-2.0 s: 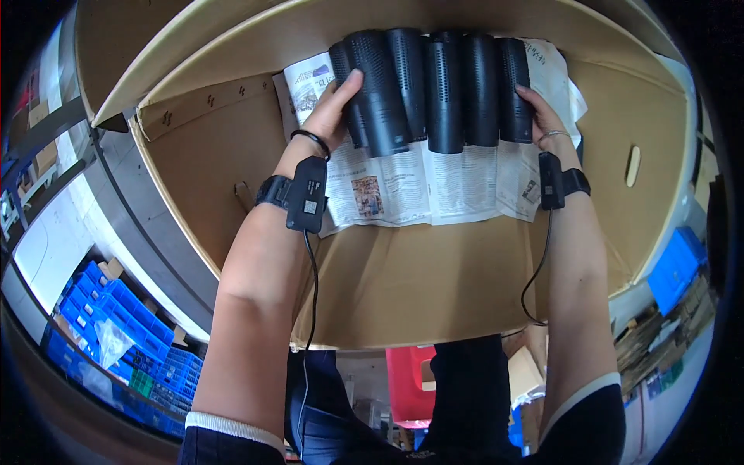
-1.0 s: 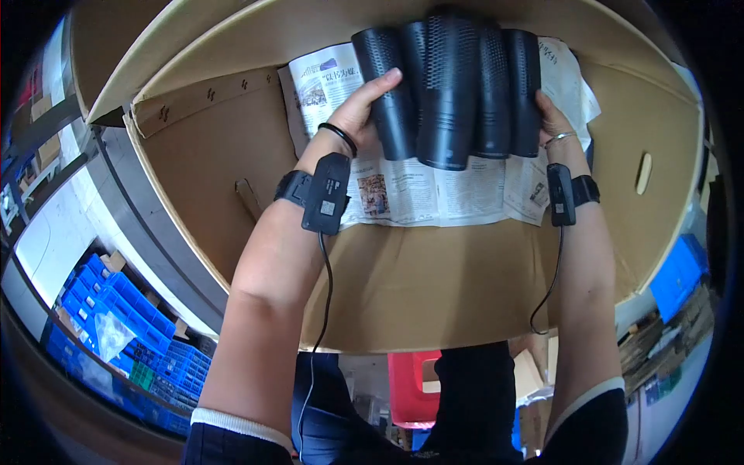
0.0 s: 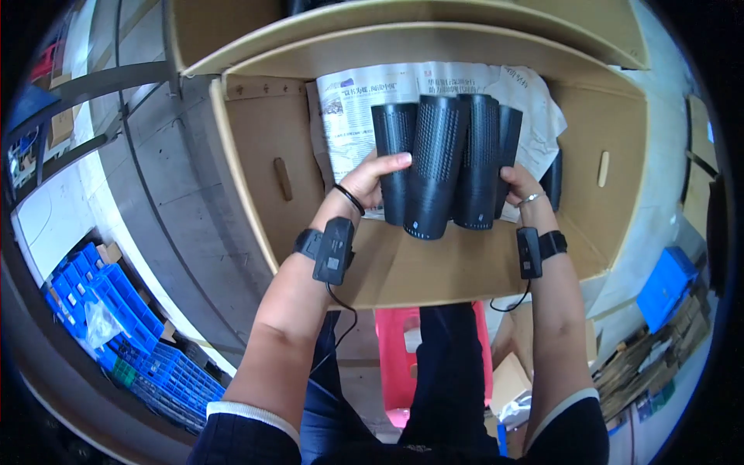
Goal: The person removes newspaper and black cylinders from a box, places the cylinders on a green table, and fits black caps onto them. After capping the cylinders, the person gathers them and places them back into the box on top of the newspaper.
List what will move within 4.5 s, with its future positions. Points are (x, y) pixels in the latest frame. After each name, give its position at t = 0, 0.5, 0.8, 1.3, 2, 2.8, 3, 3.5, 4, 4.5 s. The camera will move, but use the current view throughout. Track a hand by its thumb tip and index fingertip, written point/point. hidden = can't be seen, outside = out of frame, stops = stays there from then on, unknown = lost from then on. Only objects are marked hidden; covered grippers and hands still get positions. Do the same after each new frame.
bunch of black cylinders: (446, 163) (444, 171) (426, 152) (423, 154) (452, 207) outside outside outside outside outside
left hand: (410, 159)/(420, 148) (404, 168)/(409, 152) (387, 150)/(398, 144) (386, 152)/(398, 144) (408, 215)/(412, 172) outside outside outside outside outside
right hand: (503, 173)/(479, 156) (486, 172)/(470, 158) (467, 160)/(451, 151) (474, 162)/(452, 152) (515, 219)/(482, 195) unknown

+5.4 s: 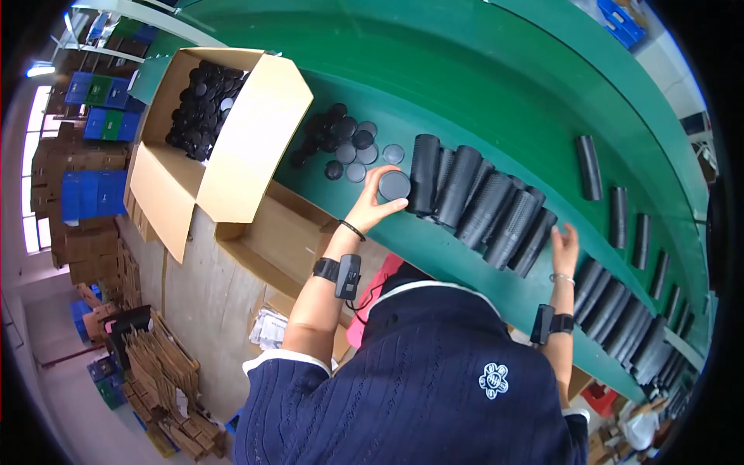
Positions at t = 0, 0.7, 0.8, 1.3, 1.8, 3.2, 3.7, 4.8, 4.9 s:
black cylinder: (394, 187) (384, 187) (387, 186) (373, 173) (529, 177) (627, 207) stops
black cylinder: (424, 173) (424, 173) (424, 173) (424, 173) (411, 173) (404, 178) (405, 177) (415, 192) (415, 194)
left hand: (404, 207)/(394, 170) (378, 184)/(388, 167) (378, 171)/(394, 168) (371, 155)/(373, 149) (408, 156)/(399, 149) (393, 159)/(392, 150) (392, 153)/(392, 147) (396, 199)/(397, 162) (403, 210)/(405, 172)
right hand: (552, 227)/(559, 222) (397, 187)/(400, 190) (394, 174)/(399, 175) (379, 199)/(385, 161) (534, 185)/(554, 164) (658, 303)/(665, 307) (657, 307)/(662, 314) (443, 193)/(442, 190) (417, 182)/(410, 175)

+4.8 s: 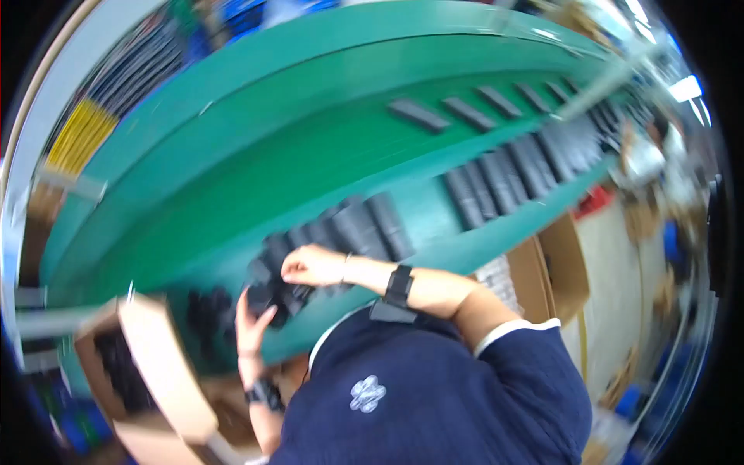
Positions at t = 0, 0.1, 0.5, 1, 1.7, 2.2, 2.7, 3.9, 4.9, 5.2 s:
black cylinder: (265, 302) (260, 308) (241, 336) (244, 302) (348, 128) (283, 183) stops
black cylinder: (273, 273) (273, 273) (273, 273) (273, 273) (271, 288) (267, 310) (240, 312) (246, 193) stops
black cylinder: (285, 257) (285, 257) (285, 257) (285, 257) (285, 257) (285, 257) (285, 257) (279, 271) (289, 296) (272, 281)
left hand: (276, 310)/(253, 286) (287, 311)/(265, 286) (283, 313)/(266, 297) (207, 302)/(227, 278) (286, 279)/(268, 259) (283, 306)/(269, 290) (215, 313)/(222, 289) (290, 279)/(263, 254) (307, 301)/(290, 282) (276, 281)/(256, 270)
right hand: (289, 279)/(289, 276) (270, 289)/(265, 287) (271, 300)/(266, 299) (289, 320)/(254, 282) (369, 142)/(367, 120) (277, 294)/(276, 290) (287, 320)/(251, 283) (288, 190)/(283, 178) (293, 284)/(288, 283) (275, 271)/(275, 272)

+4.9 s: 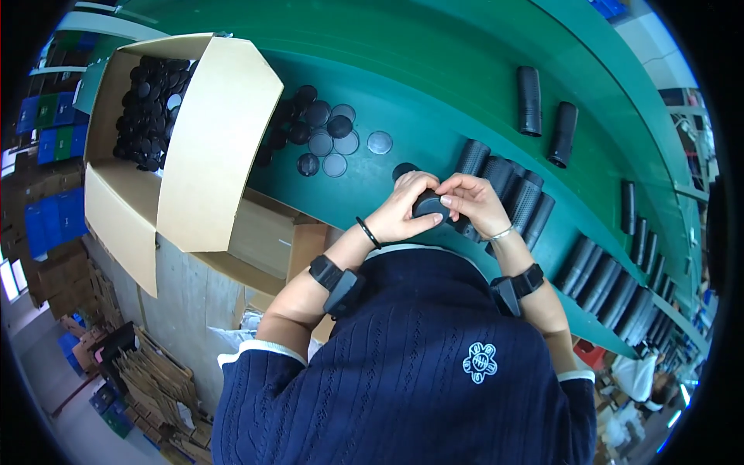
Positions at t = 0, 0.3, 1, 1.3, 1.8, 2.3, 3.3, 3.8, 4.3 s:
black cylinder: (421, 198) (420, 169) (417, 152) (414, 175) (423, 174) (418, 179) (419, 193) (413, 190) (411, 199)
left hand: (436, 220)/(438, 188) (427, 176)/(413, 143) (425, 156)/(424, 129) (428, 187)/(416, 139) (429, 193)/(415, 149) (420, 194)/(410, 158) (430, 211)/(414, 163) (419, 197)/(413, 166) (416, 220)/(406, 171)
right hand: (443, 196)/(437, 189) (440, 167)/(436, 167) (433, 151)/(425, 132) (434, 167)/(429, 146) (418, 194)/(423, 148) (414, 194)/(417, 155) (425, 209)/(422, 168) (426, 193)/(417, 166) (417, 219)/(416, 162)

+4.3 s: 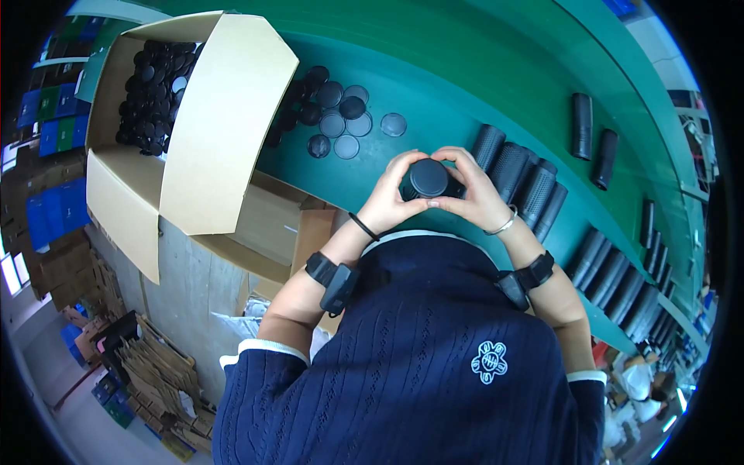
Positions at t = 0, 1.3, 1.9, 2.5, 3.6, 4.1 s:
black cylinder: (428, 181) (430, 178) (433, 165) (435, 156) (440, 153) (443, 160)
left hand: (434, 203)/(424, 153) (433, 200)/(421, 152) (435, 188)/(423, 141) (438, 178)/(426, 135) (447, 172)/(434, 131) (446, 176)/(436, 132)
right hand: (435, 202)/(435, 144) (426, 202)/(427, 153) (442, 192)/(438, 140) (432, 179)/(439, 133) (435, 173)/(440, 130) (438, 182)/(439, 136)

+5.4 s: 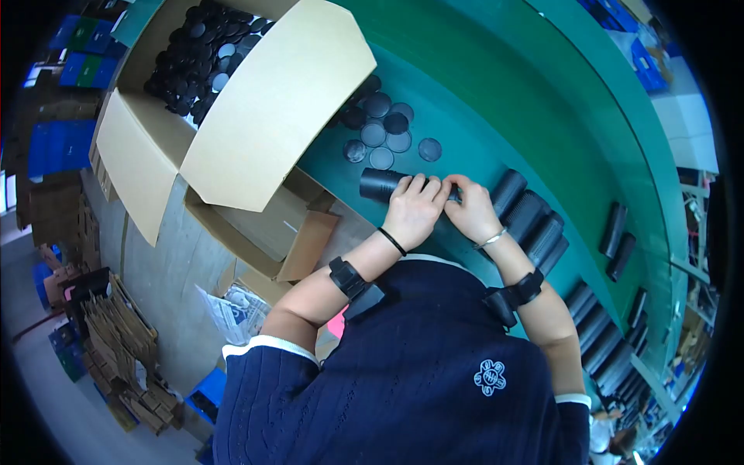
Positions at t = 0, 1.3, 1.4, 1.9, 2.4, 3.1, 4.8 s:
black cylinder: (405, 188) (442, 208) (444, 208) (459, 202) (458, 202) stops
round black cap: (430, 149) (471, 183) (474, 184) (496, 195) (485, 203) (481, 209) (438, 159)
left hand: (436, 205)/(446, 182) (453, 224)/(461, 177) (454, 224)/(463, 177) (463, 225)/(472, 184) (485, 227)/(482, 186) (480, 223)/(478, 192) (434, 159)/(445, 147)
right hand: (452, 199)/(448, 182) (486, 189)/(486, 168) (488, 193)/(485, 169) (492, 216)/(494, 176) (488, 225)/(490, 191) (480, 225)/(480, 195) (449, 215)/(458, 166)

